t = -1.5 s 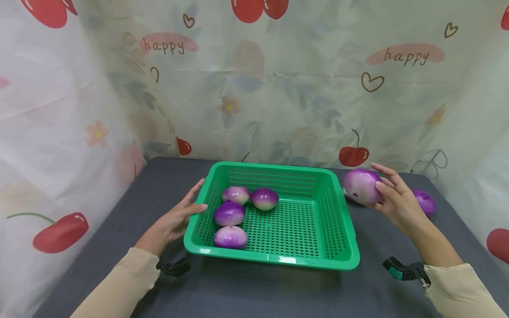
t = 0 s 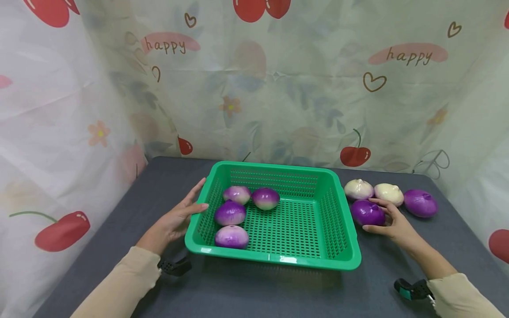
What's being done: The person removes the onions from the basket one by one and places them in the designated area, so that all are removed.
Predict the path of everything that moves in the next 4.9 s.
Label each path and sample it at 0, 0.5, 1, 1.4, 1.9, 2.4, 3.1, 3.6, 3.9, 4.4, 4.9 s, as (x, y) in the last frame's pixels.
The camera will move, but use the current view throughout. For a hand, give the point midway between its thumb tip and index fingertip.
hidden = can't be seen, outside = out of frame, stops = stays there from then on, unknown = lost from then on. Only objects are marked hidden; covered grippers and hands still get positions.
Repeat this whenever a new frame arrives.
right hand: (363, 209) (360, 211) (361, 210) (361, 210) (360, 211) (360, 211) (360, 211) (367, 182) (347, 153) (286, 161) (265, 175)

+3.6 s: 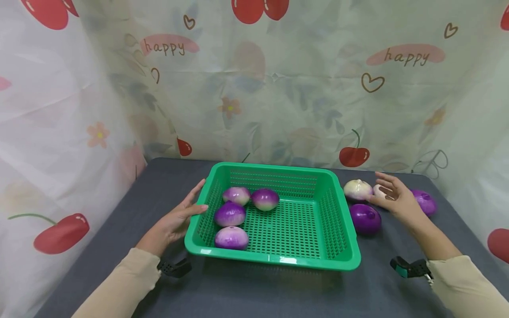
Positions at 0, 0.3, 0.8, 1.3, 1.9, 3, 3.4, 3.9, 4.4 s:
white and purple peeled onion: (265, 200) (265, 200) (265, 200) (265, 200) (265, 200) (264, 214) (267, 187) (298, 148) (357, 145)
right hand: (366, 182) (346, 154) (285, 162) (265, 176) (262, 186) (261, 210) (263, 185) (298, 147) (354, 144)

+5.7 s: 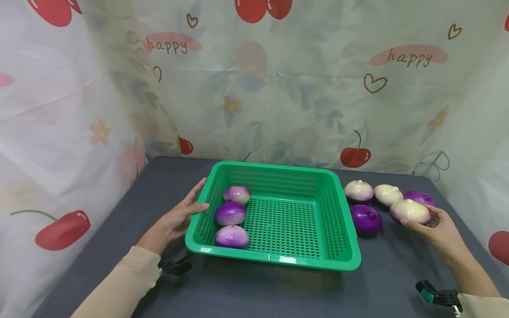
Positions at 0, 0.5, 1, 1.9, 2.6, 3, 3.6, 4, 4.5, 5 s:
white and purple peeled onion: (410, 213) (403, 223) (397, 222) (399, 226) stops
right hand: (408, 210) (400, 220) (395, 218) (393, 219) (392, 219) (392, 219) (396, 212) (387, 188) (342, 180) (278, 205)

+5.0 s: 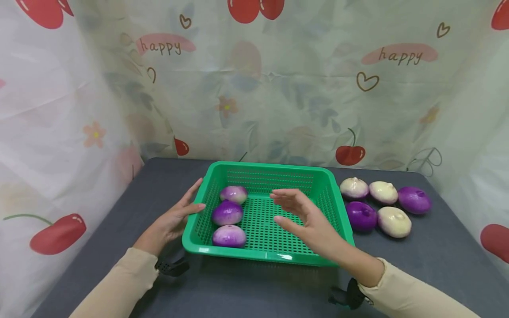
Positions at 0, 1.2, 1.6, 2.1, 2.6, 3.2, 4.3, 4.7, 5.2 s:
purple peeled onion with pale base: (229, 237) (229, 237) (228, 236) (231, 235) (230, 227) (262, 193) (432, 190) (439, 209) (433, 225)
right hand: (274, 203) (229, 229) (229, 232) (233, 232) (229, 223) (262, 189) (428, 189) (439, 207) (434, 223)

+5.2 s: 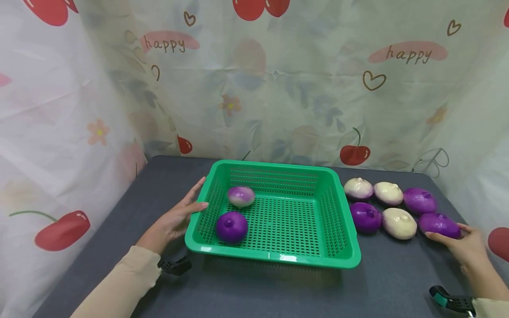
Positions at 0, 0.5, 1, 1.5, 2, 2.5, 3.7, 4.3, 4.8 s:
right hand: (440, 225) (436, 226) (435, 227) (435, 228) (434, 226) (437, 211) (294, 183) (245, 205) (241, 211)

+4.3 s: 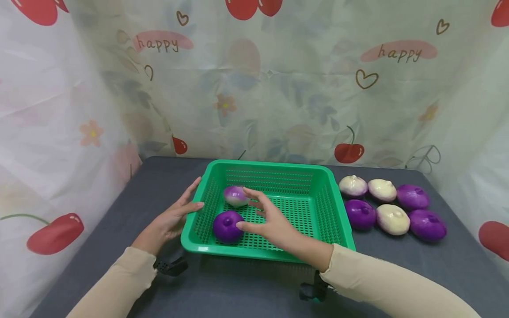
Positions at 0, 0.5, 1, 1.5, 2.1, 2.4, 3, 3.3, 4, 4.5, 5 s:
deep purple peeled onion: (228, 227) (228, 227) (228, 227) (228, 227) (228, 227) (227, 233) (226, 226) (235, 210) (330, 171) (376, 190) (372, 232)
right hand: (241, 204) (237, 210) (237, 218) (233, 216) (228, 222) (228, 229) (227, 219) (237, 203) (331, 166) (376, 187) (372, 223)

